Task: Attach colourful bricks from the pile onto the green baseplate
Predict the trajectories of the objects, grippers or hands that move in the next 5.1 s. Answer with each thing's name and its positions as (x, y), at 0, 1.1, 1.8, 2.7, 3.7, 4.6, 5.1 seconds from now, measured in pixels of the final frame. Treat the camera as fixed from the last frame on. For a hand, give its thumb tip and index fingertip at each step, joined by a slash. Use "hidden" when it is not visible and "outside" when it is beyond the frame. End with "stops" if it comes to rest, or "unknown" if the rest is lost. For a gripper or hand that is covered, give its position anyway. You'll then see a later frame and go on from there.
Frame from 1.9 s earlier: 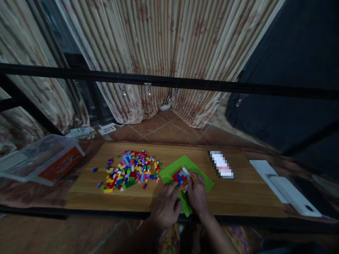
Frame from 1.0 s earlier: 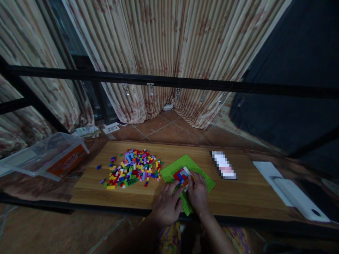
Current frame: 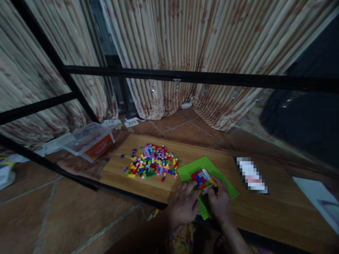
long dark green brick: hidden (145, 175) (182, 182) (205, 184) (207, 187) stops
left hand: (197, 204)/(201, 192) (148, 175)/(147, 171) (186, 182)/(188, 181) (203, 180)/(204, 184) (203, 185)/(206, 184) (203, 192)/(206, 181) (202, 193)/(203, 189)
right hand: (209, 187)/(208, 176) (216, 182)/(209, 176) (217, 181)/(209, 176) (208, 182)/(205, 182) (216, 181)/(209, 180) stops

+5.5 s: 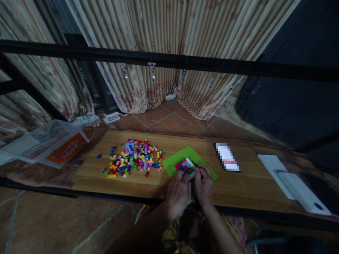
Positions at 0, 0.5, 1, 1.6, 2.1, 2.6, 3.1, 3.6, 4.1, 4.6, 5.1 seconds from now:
small green brick: hidden hidden hidden hidden hidden hidden hidden hidden (158, 163) (174, 163) (190, 162)
left hand: (189, 183)/(190, 177) (188, 182)/(188, 173) (188, 183)/(190, 173) (189, 184)/(191, 175) (172, 184)/(173, 170) (171, 185)/(172, 170) (171, 184)/(173, 173) (172, 186)/(175, 178) (174, 192)/(179, 190) (175, 191)/(178, 191) (175, 190)/(177, 192)
right hand: (197, 170)/(193, 168) (198, 170)/(195, 169) (195, 167)/(196, 167) (194, 166)/(193, 165) (184, 177)/(196, 167) (193, 178)/(190, 162) (202, 146)/(204, 141) (183, 151)/(185, 144) (159, 166)/(154, 165) (175, 165)/(174, 163) (193, 165)/(190, 163)

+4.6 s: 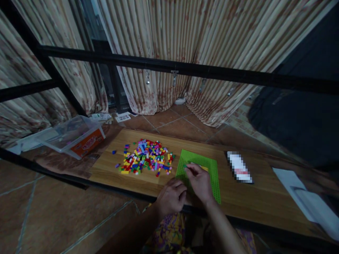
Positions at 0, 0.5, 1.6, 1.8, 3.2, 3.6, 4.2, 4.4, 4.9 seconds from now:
small green brick: (186, 166) (202, 167) (199, 168) (199, 168) (201, 168) (201, 168) (198, 170) stops
left hand: (185, 193)/(188, 194) (185, 192)/(187, 195) (185, 192)/(187, 195) (185, 193)/(187, 195) (185, 192)/(188, 194) (185, 192)/(187, 194) (185, 192)/(187, 194) (185, 192)/(187, 195) (185, 192)/(190, 183)
right hand: (186, 168)/(185, 166) (204, 170)/(201, 168) (200, 169)/(199, 169) (199, 170)/(199, 170) (203, 170)/(202, 167) (202, 169)/(202, 167) (209, 166)/(207, 166) (209, 170)/(208, 169) (199, 173)/(201, 167)

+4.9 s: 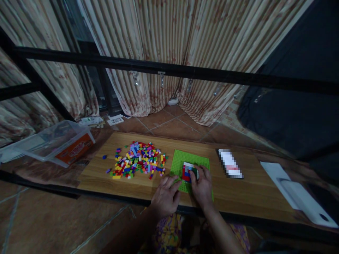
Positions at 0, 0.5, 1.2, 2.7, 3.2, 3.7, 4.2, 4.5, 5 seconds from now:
small orange brick: hidden hidden hidden hidden (141, 155) (172, 175) (170, 180) stops
small orange brick: hidden hidden hidden hidden (140, 153) (169, 171) (165, 177) (163, 177) (160, 175)
small white brick: hidden hidden hidden hidden (142, 159) (169, 181) (167, 182) (166, 182) (164, 182)
left hand: (179, 193)/(183, 183) (180, 194)/(184, 186) (180, 195)/(184, 187) (134, 160)/(134, 156) (139, 157)/(141, 155) (168, 179)/(167, 174) (168, 182)/(169, 173) (167, 181)/(168, 176) (164, 177)/(165, 175)
right hand: (192, 173)/(194, 166) (192, 173)/(194, 167) (192, 173)/(194, 167) (192, 174)/(194, 168) (192, 174)/(194, 168) (179, 175)/(177, 172) (169, 183)/(168, 176) (168, 182)/(164, 177) (170, 180)/(167, 176)

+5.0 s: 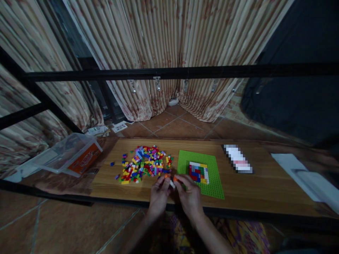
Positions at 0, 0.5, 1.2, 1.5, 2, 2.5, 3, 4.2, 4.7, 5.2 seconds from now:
small orange brick: (175, 179) (207, 176) (201, 175) stops
small orange brick: (167, 177) (161, 172) (162, 174) (161, 174) (162, 173) (162, 173) (163, 177) hidden hidden hidden
small purple-blue brick: hidden hidden hidden hidden hidden hidden hidden (204, 181) (211, 178) (206, 179)
small white brick: (172, 183) (163, 180) (163, 182) (164, 182) (164, 182) (164, 182) (165, 185) (163, 189) (160, 187) (160, 188)
left hand: (171, 178)/(171, 177) (163, 172)/(164, 174) (163, 174)/(165, 176) (163, 174)/(165, 176) (164, 174)/(165, 175) (165, 174)/(165, 175) (164, 179)/(166, 177) (167, 178)/(167, 181) (163, 176)/(164, 179) (163, 177)/(164, 179)
right hand: (177, 182)/(173, 177) (209, 178)/(207, 175) (203, 177)/(199, 176) (203, 177)/(199, 176) (210, 172)/(210, 168) (204, 171)/(211, 165) (210, 172)/(213, 165) (207, 184)/(206, 181) (214, 180)/(214, 178) (209, 183)/(207, 180)

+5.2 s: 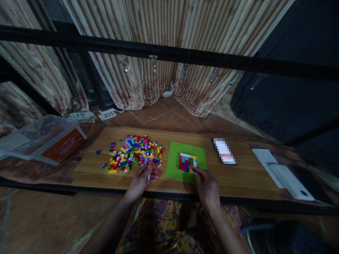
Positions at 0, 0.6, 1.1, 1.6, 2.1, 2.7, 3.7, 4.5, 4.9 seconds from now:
small orange brick: hidden hidden hidden (147, 166) (158, 173) (157, 169) stops
small white brick: (149, 177) (149, 176) (149, 176) (145, 174) (162, 180) (184, 173) (189, 166) stops
left hand: (153, 166)/(154, 169) (154, 167)/(154, 169) (154, 166)/(154, 169) (146, 165)/(152, 166) (158, 175)/(160, 171) (161, 171)/(159, 169) stops
right hand: (197, 173)/(195, 170) (196, 170)/(192, 169) (194, 166)/(197, 166) (192, 166)/(196, 169) (169, 183)/(169, 177) (187, 177)/(186, 173) (190, 168)/(188, 166) (191, 172)/(189, 167) (191, 177)/(189, 168)

